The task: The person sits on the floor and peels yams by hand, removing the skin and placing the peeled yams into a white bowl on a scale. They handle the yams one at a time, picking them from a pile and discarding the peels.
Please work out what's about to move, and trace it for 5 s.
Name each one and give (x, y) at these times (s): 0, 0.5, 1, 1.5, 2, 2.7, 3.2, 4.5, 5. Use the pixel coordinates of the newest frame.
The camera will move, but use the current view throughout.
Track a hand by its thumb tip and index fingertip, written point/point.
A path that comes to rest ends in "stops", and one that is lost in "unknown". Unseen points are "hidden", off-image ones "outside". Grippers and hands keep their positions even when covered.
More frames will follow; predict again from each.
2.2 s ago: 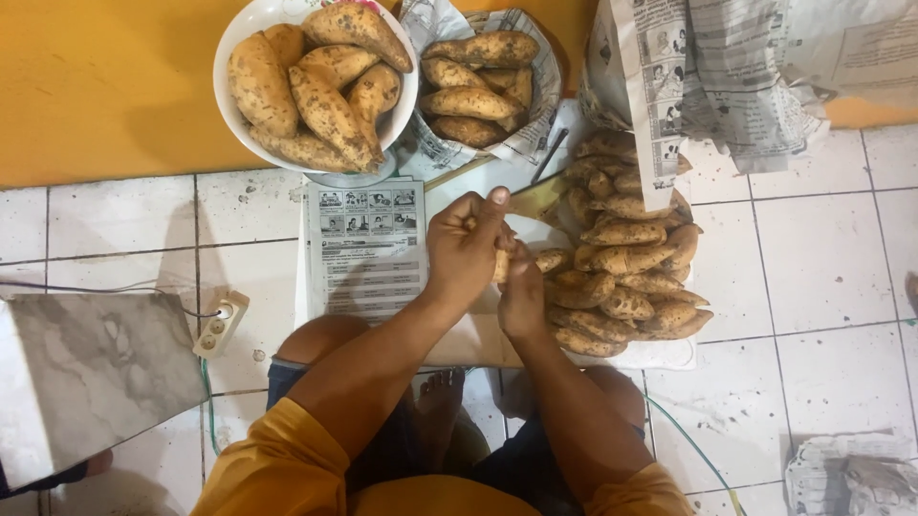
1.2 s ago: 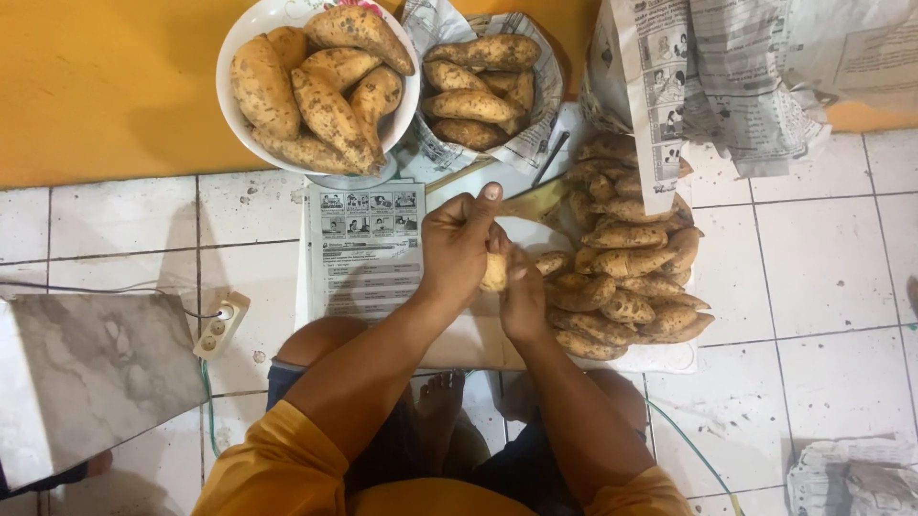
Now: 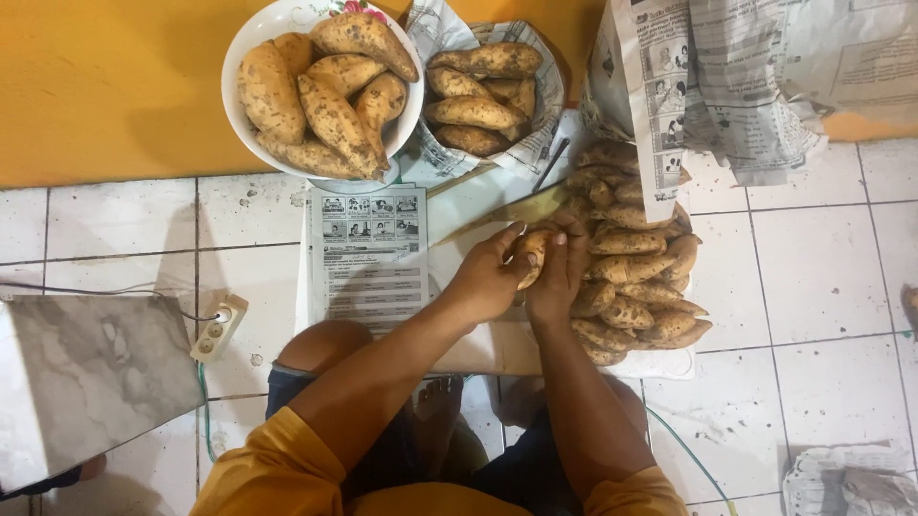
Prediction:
small tan yam: (531, 255) (529, 231) (518, 235) (516, 230) (508, 252) (493, 260) (490, 266) (500, 264) (534, 261)
left hand: (524, 257)/(518, 226) (527, 241)/(516, 211) (542, 243)/(521, 218) (514, 221)/(513, 200) (539, 235)/(531, 253) (489, 196)/(486, 239) (490, 197)/(480, 238) (511, 204)/(511, 225) (537, 257)/(530, 246)
right hand: (562, 235)/(558, 214) (539, 244)/(560, 208) (511, 253)/(538, 216) (542, 251)/(543, 205) (531, 242)/(503, 260) (485, 278)/(491, 245) (517, 264)/(474, 291) (517, 262)/(495, 258) (577, 233)/(570, 230)

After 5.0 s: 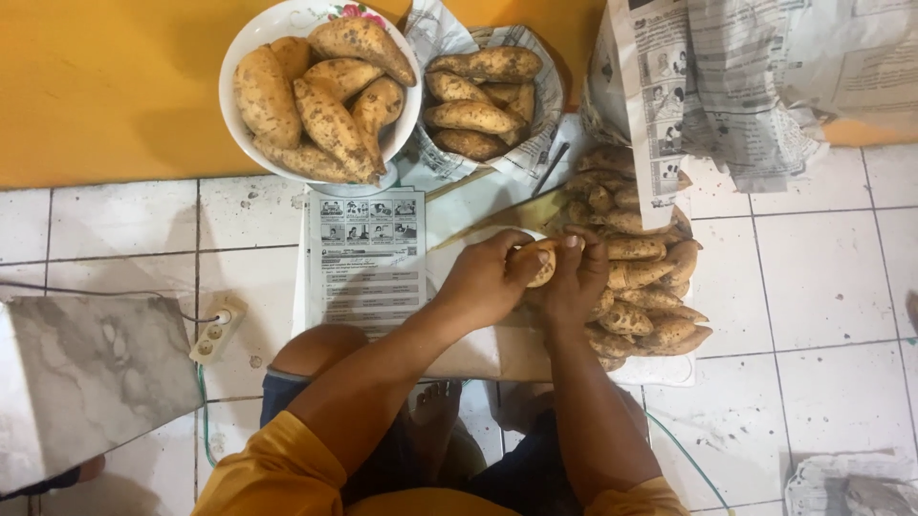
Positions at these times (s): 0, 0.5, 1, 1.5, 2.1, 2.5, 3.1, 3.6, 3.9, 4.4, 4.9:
small tan yam: (536, 264) (537, 256) (543, 242) (531, 257) stops
left hand: (539, 260)/(532, 249) (534, 256)/(528, 235) (536, 261)/(524, 240) (541, 244)/(506, 258) (541, 239)/(513, 246) (539, 244)/(520, 244) (539, 243)/(523, 244) (539, 255)/(516, 255) (537, 258)/(514, 253) (535, 248)/(517, 251) (537, 248)/(520, 251)
right hand: (581, 237)/(574, 233) (561, 244)/(545, 232) (563, 238)/(534, 253) (561, 248)/(523, 269) (550, 251)/(515, 264) (552, 239)/(535, 242) (549, 249)/(530, 231) (551, 247)/(527, 232) (552, 248)/(527, 234) (551, 248)/(531, 231) (544, 245)/(521, 229)

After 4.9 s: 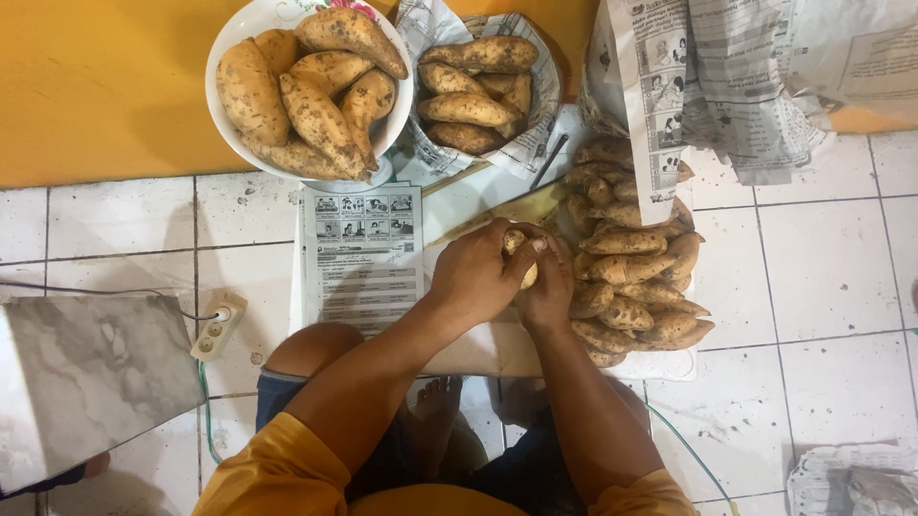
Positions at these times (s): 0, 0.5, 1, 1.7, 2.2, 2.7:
right hand: (541, 241)/(517, 224) (542, 241)/(515, 236) (537, 241)/(511, 230) (540, 242)/(513, 228) (557, 220)/(530, 227) (561, 240)/(526, 236)

